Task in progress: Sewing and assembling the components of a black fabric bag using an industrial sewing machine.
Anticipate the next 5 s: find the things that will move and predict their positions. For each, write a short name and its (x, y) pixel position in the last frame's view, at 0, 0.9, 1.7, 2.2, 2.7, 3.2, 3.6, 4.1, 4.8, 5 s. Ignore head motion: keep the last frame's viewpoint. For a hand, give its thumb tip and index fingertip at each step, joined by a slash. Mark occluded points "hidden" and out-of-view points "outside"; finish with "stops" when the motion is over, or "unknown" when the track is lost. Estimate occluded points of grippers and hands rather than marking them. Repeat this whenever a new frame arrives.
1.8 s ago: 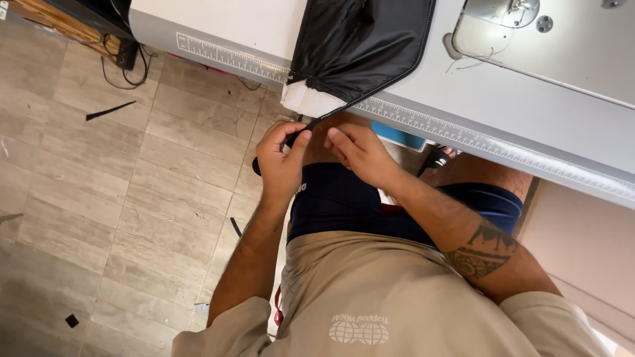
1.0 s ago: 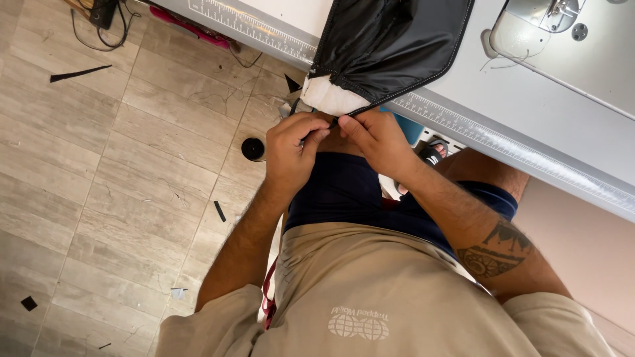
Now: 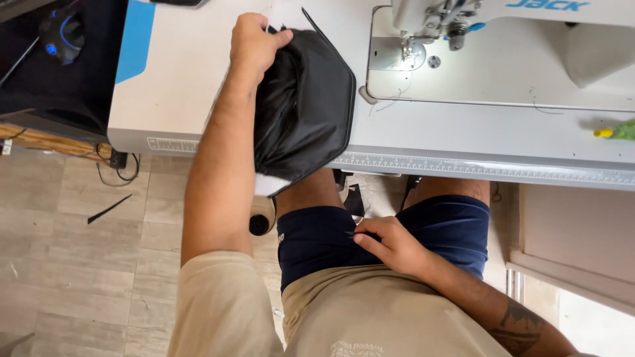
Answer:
black padded bag panel with white ends: (301, 104) (361, 210) (368, 220) (383, 232) (387, 233) (377, 242) (365, 245) (376, 226) (333, 93) (326, 75)
black thread snips: (363, 235) (409, 215) (447, 173) (413, 240) (414, 258) (494, 114) (511, 111) stops
left hand: (290, 35)/(261, 36) (364, 185)/(360, 178) (363, 205)/(355, 200) (375, 235)/(366, 238) (374, 225)/(382, 241) (379, 233)/(374, 232) (388, 237)/(367, 229) (289, 235)/(289, 222) (223, 163)/(224, 155) (241, 164)/(242, 159)
right hand: (355, 236)/(355, 238) (413, 218)/(407, 210) (458, 172)/(439, 171) (429, 234)/(430, 267) (420, 246)/(430, 278) (490, 115)/(509, 124) (395, 225)/(391, 216) (445, 149)/(433, 147) (422, 124)/(421, 110) (394, 126)/(395, 111)

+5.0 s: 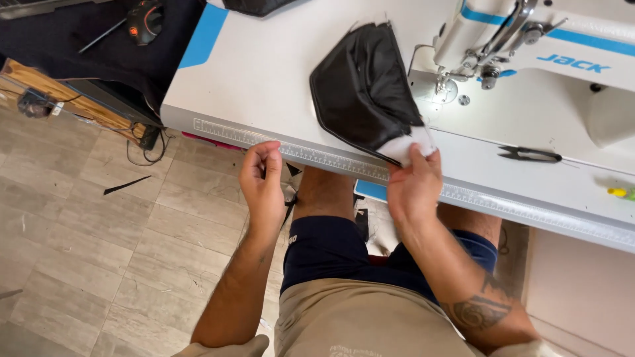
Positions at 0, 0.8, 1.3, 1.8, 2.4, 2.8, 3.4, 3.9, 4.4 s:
black padded bag panel with white ends: (365, 91) (345, 64) (345, 64) (345, 64) (352, 148) (361, 161) (368, 158) stops
black binding tape: (289, 203) (405, 212) (424, 219) (472, 217) (450, 160) (428, 142) (425, 143) stops
left hand: (277, 149)/(279, 145) (425, 192)/(431, 214) (490, 183)/(494, 149) (414, 71)/(415, 71) (389, 94)/(396, 72) (410, 127)/(419, 116) (423, 102)/(418, 99) (424, 106)/(421, 103) (427, 114)/(426, 114)
right hand: (418, 147)/(421, 134) (411, 240)/(403, 235) (438, 236)/(430, 255) (476, 227)/(477, 220) (450, 158)/(451, 151) (429, 143)/(429, 138) stops

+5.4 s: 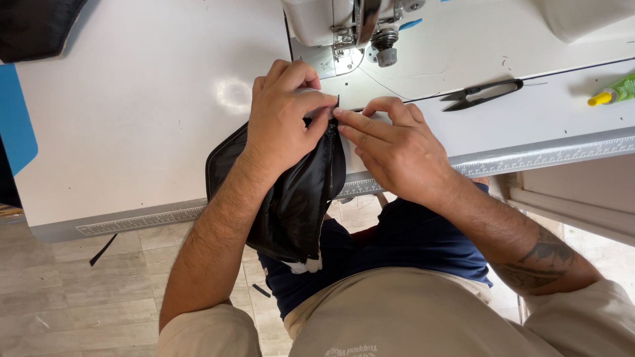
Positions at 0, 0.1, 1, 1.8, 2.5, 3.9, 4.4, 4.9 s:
black padded bag panel with white ends: (290, 196) (290, 196) (314, 176) (314, 176) (322, 193) (317, 201) (318, 195) (318, 191)
black binding tape: (338, 161) (338, 161) (360, 140) (361, 142) (361, 149) (365, 160) (364, 152) (364, 151)
left hand: (328, 106)/(333, 107) (328, 106)/(329, 106) (325, 72)/(333, 74) (328, 62)/(329, 62) (329, 121)/(339, 99) (341, 126)/(342, 85) (336, 125)/(341, 82) (335, 122)/(342, 80)
right hand: (360, 142)/(339, 125) (359, 132)/(336, 121) (370, 97)/(346, 86) (372, 91)/(341, 78) (378, 184)/(365, 179) (373, 118)/(349, 112) unknown

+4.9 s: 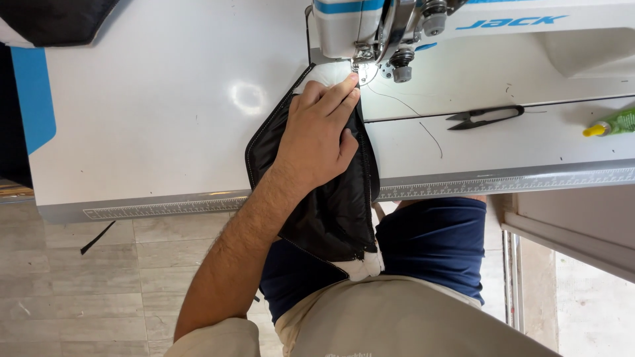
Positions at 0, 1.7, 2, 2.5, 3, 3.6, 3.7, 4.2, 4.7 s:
left hand: (347, 132)/(357, 93) (349, 134)/(354, 98) (346, 136)/(353, 103) (345, 132)/(354, 98) (345, 129)/(353, 95) (346, 135)/(355, 100) (347, 135)/(355, 102) (347, 125)/(354, 89) (344, 114)/(349, 115)
right hand: (582, 52)/(579, 25) (622, 124)/outside (392, 155)/(394, 134) (379, 122)/(392, 90) (374, 125)/(394, 88) (379, 125)/(393, 91) (389, 129)/(395, 102) (385, 131)/(378, 123) (379, 135)/(374, 134)

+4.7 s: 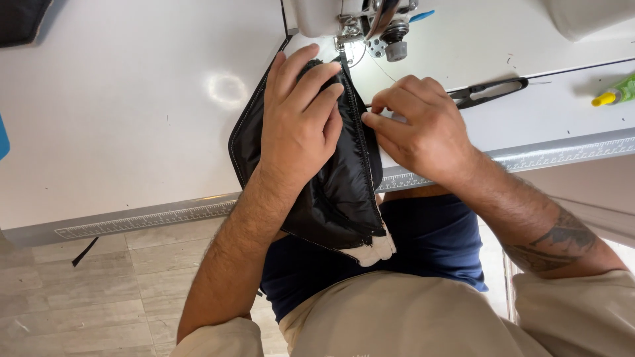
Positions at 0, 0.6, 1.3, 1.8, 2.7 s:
black padded bag panel with white ends: (322, 177) (324, 175) (319, 172) (315, 165) (324, 153)
left hand: (332, 95)/(338, 95) (328, 98)/(341, 89) (330, 94)/(339, 87) (324, 80)/(334, 73) (345, 145)/(354, 102)
right hand: (373, 115)/(368, 115) (370, 109)/(356, 93) (363, 108)/(348, 92) (366, 98)/(344, 83) (383, 183)/(376, 175)

